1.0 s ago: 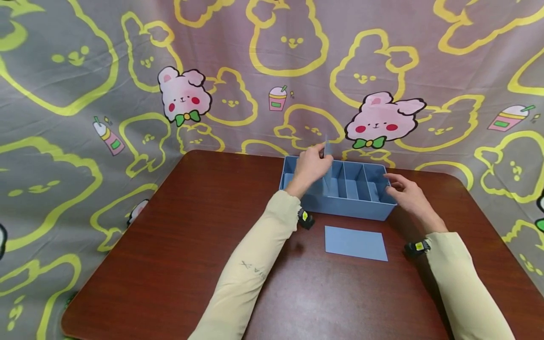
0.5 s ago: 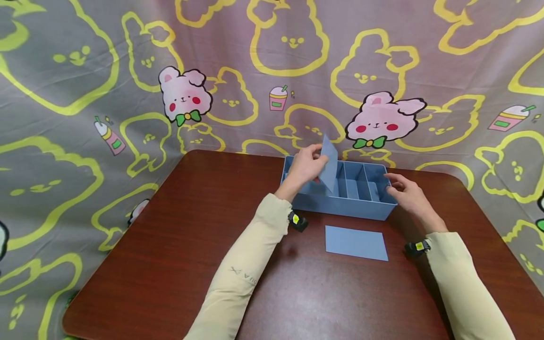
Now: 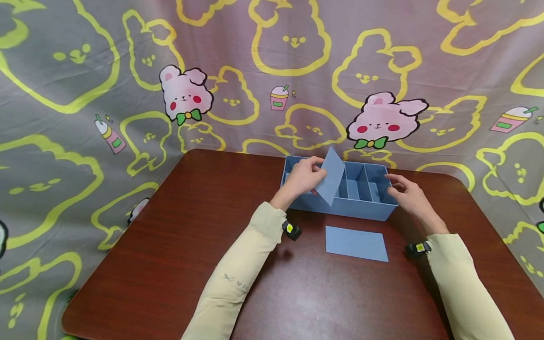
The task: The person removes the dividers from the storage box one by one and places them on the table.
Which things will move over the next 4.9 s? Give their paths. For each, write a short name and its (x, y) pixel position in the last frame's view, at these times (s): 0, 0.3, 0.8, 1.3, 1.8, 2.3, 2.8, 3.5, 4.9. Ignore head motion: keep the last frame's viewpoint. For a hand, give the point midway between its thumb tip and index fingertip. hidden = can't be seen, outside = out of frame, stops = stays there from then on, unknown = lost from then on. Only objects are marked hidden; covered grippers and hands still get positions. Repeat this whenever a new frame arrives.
blue plastic divider: (330, 176) (330, 180) (328, 183) (326, 185) (314, 193) (308, 206) (303, 217) (298, 228) (299, 232)
left hand: (327, 167) (323, 173) (320, 173) (313, 176) (304, 186) (301, 198) (298, 205) (296, 214) (295, 218)

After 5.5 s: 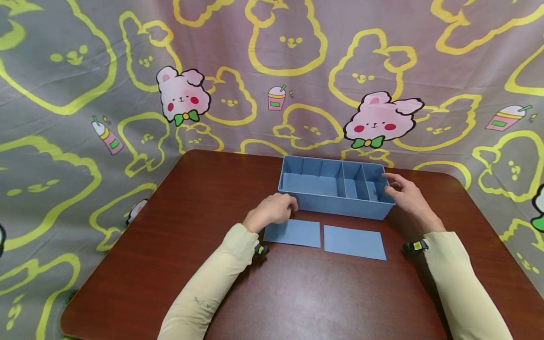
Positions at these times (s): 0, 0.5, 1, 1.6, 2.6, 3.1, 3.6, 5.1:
blue plastic divider: (292, 232) (273, 226) stops
left hand: (293, 210) (303, 199) (318, 194) (331, 184) (350, 171) (349, 170) (347, 169) (349, 179)

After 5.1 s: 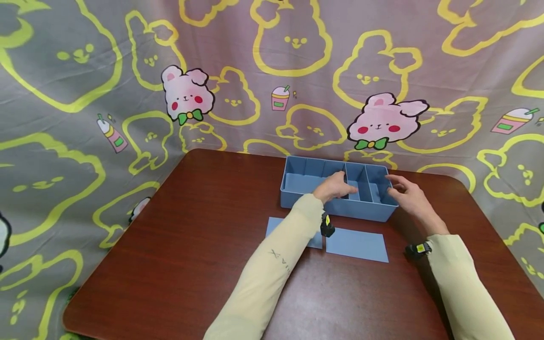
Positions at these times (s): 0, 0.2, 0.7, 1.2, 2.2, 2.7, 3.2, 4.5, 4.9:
blue plastic divider: (346, 178) (346, 178) (346, 178) (347, 175) (348, 171) (348, 167) (346, 162) (319, 159) (315, 160)
left hand: (352, 180) (351, 181) (349, 179) (349, 185) (352, 180) (350, 171) (343, 155) (310, 154) (302, 157)

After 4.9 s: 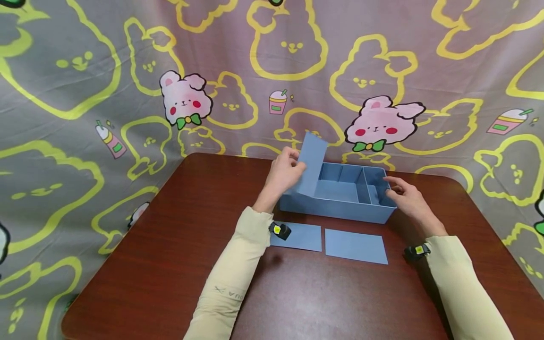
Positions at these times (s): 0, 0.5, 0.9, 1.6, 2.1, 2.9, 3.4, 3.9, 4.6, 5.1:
blue plastic divider: (310, 164) (292, 167) (284, 174) (266, 182) (255, 184) (257, 194) (255, 200) (253, 205) stops
left hand: (300, 160) (284, 162) (275, 170) (259, 175) (247, 176) (249, 188) (246, 197) (243, 201) stops

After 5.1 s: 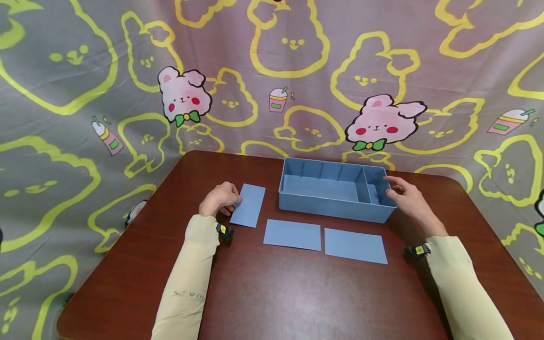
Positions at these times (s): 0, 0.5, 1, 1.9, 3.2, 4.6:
left hand: (239, 200) (239, 195) (249, 183) (267, 176) (316, 167) (351, 171)

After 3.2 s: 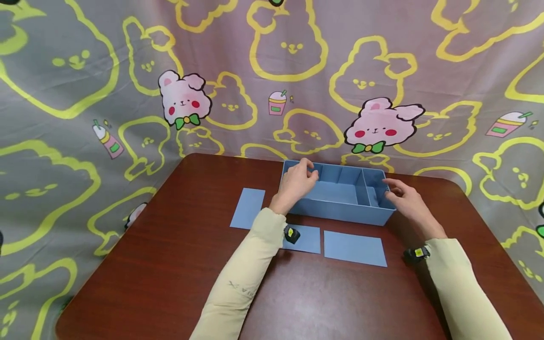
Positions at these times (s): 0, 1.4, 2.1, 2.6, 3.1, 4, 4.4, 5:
left hand: (315, 169) (350, 174) (368, 177) (370, 180) (370, 180) (372, 192) (373, 197) (374, 199)

